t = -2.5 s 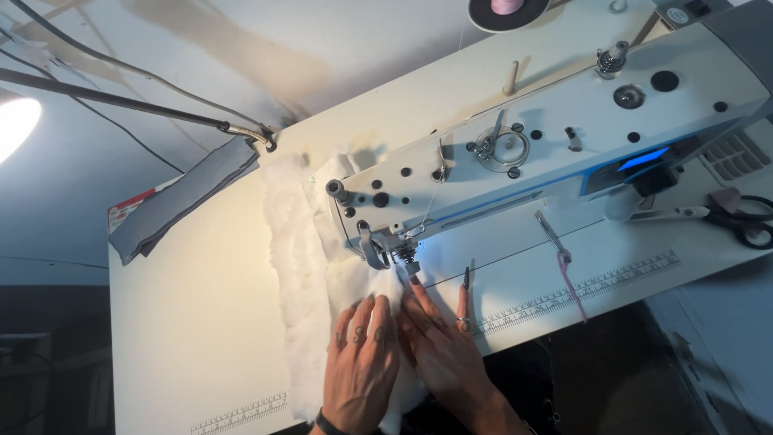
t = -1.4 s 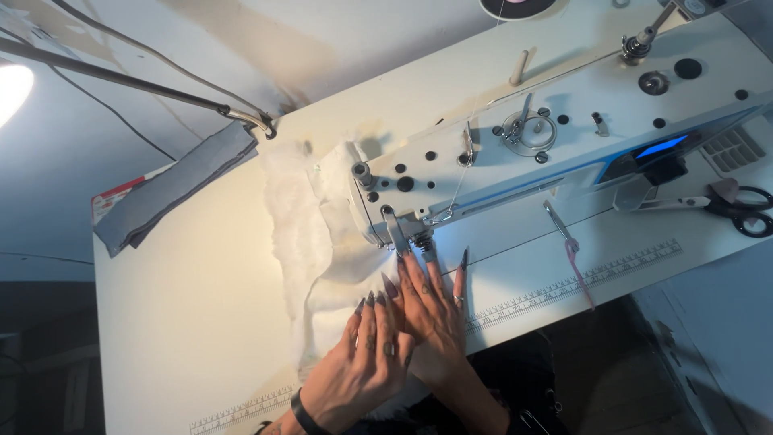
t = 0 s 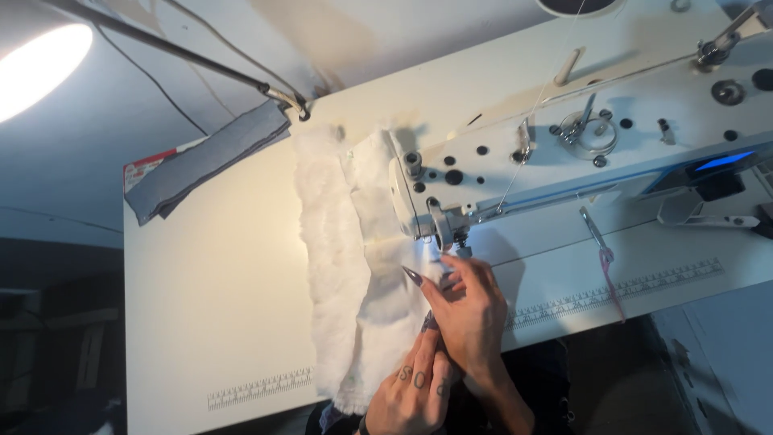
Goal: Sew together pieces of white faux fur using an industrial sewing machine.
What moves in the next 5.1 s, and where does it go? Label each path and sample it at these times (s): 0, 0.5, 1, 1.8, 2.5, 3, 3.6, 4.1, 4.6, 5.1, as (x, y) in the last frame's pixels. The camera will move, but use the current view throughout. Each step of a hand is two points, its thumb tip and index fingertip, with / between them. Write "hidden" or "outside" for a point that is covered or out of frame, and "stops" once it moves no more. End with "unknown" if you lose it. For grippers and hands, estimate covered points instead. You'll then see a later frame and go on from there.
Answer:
left hand: (445, 359)/(439, 347) (446, 360)/(443, 352) (444, 359)/(444, 349) (419, 298)/(422, 265) (416, 297)/(414, 261) (416, 298)/(418, 265) (418, 311)/(421, 279) (425, 310)/(427, 281) (428, 310)/(424, 276) (428, 293)/(430, 272)
right hand: (427, 286)/(441, 257) (428, 279)/(443, 260) (432, 280)/(448, 263) (449, 286)/(466, 265) (435, 296)/(442, 265) (435, 309)/(440, 293) (445, 325)/(446, 298) (450, 329)/(451, 303) (449, 320)/(449, 295) (443, 310)/(451, 288)

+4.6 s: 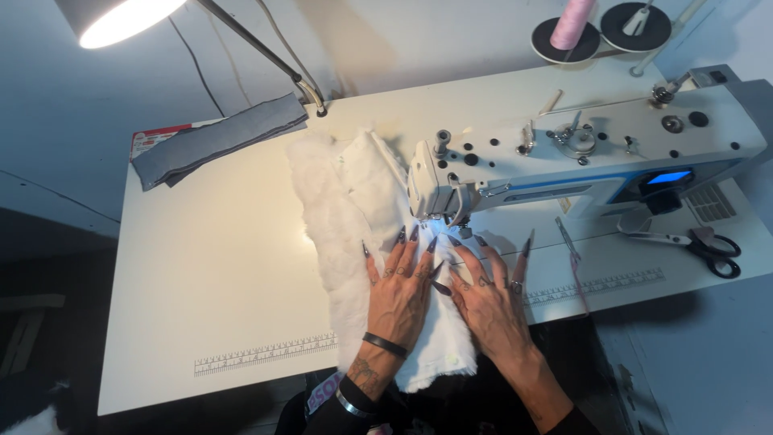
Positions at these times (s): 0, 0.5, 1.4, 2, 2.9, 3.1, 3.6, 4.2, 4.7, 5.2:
white faux fur piece: (372, 248) (378, 236) (394, 234) (389, 220) (387, 224) (386, 229) (384, 225) (379, 223) (371, 232) (365, 233)
left hand: (431, 280)/(430, 249) (431, 266)/(433, 249) (349, 301)/(357, 287) (413, 340)/(434, 309) (426, 345)/(437, 313) (439, 342)/(449, 314) (439, 345)/(451, 319) (427, 270)/(425, 231) (426, 250)/(419, 219) (414, 248)/(420, 216)
right hand: (448, 290)/(448, 270) (445, 279)/(451, 264) (482, 310)/(510, 279) (473, 252)/(461, 217) (472, 282)/(437, 268) (449, 304)/(448, 297) (445, 278)/(457, 240) (457, 291)/(453, 255) (457, 309)/(442, 273) (457, 302)/(433, 270)

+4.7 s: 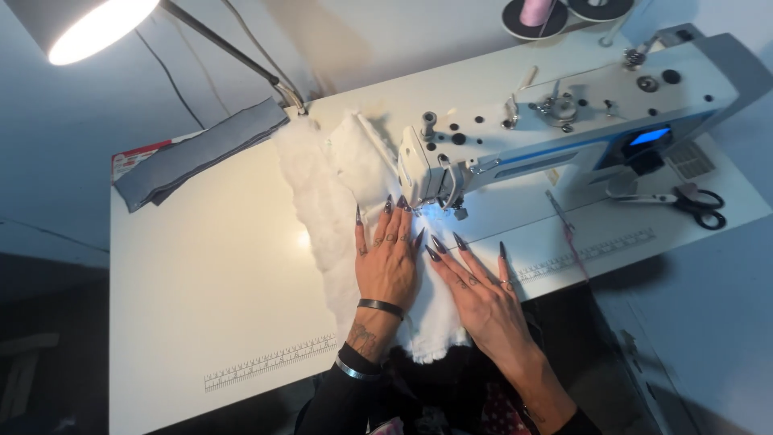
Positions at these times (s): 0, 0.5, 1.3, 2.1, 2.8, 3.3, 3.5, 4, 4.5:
white faux fur piece: (360, 227) (354, 229) (362, 219) (358, 197) (379, 198) (380, 193) (385, 188) (376, 185) (372, 188)
left hand: (416, 239)/(406, 210) (404, 239)/(406, 207) (400, 228)/(403, 200) (393, 210)/(400, 179) (378, 279)/(386, 259) (419, 303)/(433, 274) (434, 306)/(436, 282) (433, 300)/(436, 273) (433, 307)/(436, 281)
right hand: (454, 292)/(435, 259) (453, 285)/(426, 257) (451, 276)/(427, 248) (441, 265)/(426, 240) (453, 296)/(472, 267) (475, 298)/(484, 273) (446, 290)/(450, 250) (439, 277)/(449, 244) (447, 297)/(443, 270)

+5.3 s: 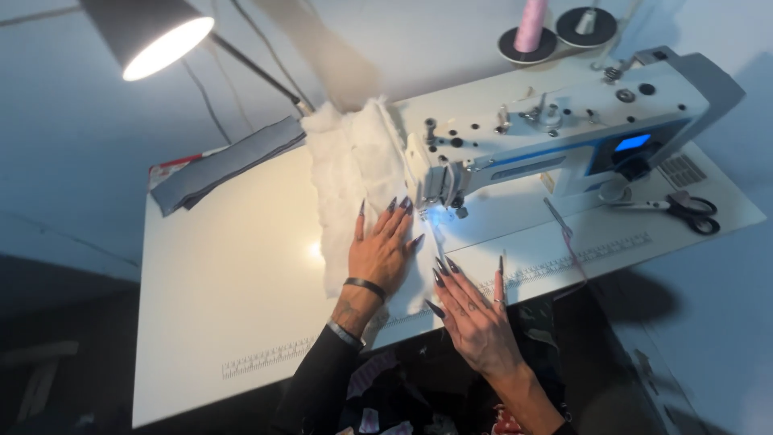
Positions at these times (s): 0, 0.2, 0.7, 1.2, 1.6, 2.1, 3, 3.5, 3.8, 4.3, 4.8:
white faux fur piece: (368, 203) (371, 202) (370, 199) (363, 195) (366, 196) (365, 196) (368, 193) (366, 204) (364, 190) stops
left hand: (418, 241)/(408, 215) (418, 239)/(408, 212) (413, 236)/(407, 209) (405, 228)/(400, 204) (409, 226)/(401, 203) (405, 232)/(401, 206) (409, 228)/(410, 197) (416, 250)/(416, 222) (413, 229)/(414, 216) (417, 235)/(416, 208) (417, 231)/(416, 201)
right hand: (443, 312)/(437, 286) (445, 311)/(437, 285) (445, 303)/(438, 280) (442, 292)/(435, 268) (444, 288)/(436, 268) (444, 283)/(437, 264) (439, 271)/(439, 252) (430, 270)/(437, 250) (427, 271)/(439, 244) (428, 268)/(429, 242) (430, 263)/(433, 236)

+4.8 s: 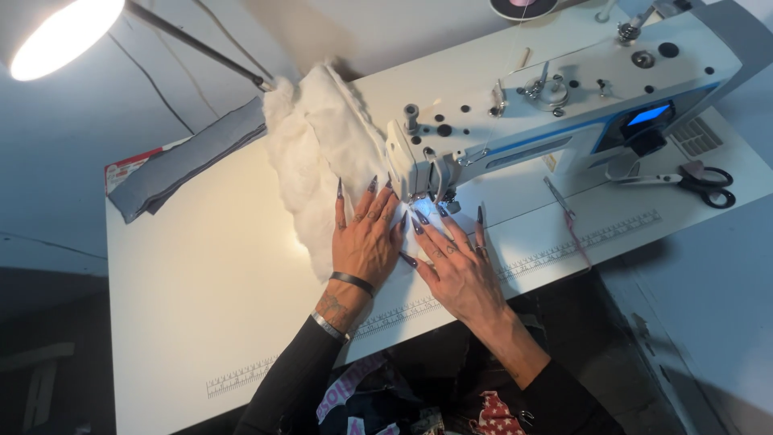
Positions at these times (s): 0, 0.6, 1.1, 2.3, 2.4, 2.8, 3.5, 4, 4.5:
white faux fur piece: (338, 179) (343, 172) (344, 171) (336, 159) (337, 161) (336, 161) (331, 160) (324, 158) (307, 166)
left hand: (398, 221)/(395, 189) (392, 212)/(392, 183) (390, 213)/(390, 184) (387, 201)/(382, 174) (386, 201)/(382, 174) (385, 198)/(381, 171) (381, 197)/(376, 168) (376, 192)/(369, 164) (362, 192)/(347, 164)
right hand: (415, 257)/(416, 227) (414, 257)/(417, 227) (413, 260)/(415, 234) (420, 237)/(423, 224) (420, 237)/(422, 222) (416, 239)/(421, 223) (423, 251)/(429, 230) (427, 253)/(431, 238) (433, 265)/(433, 245)

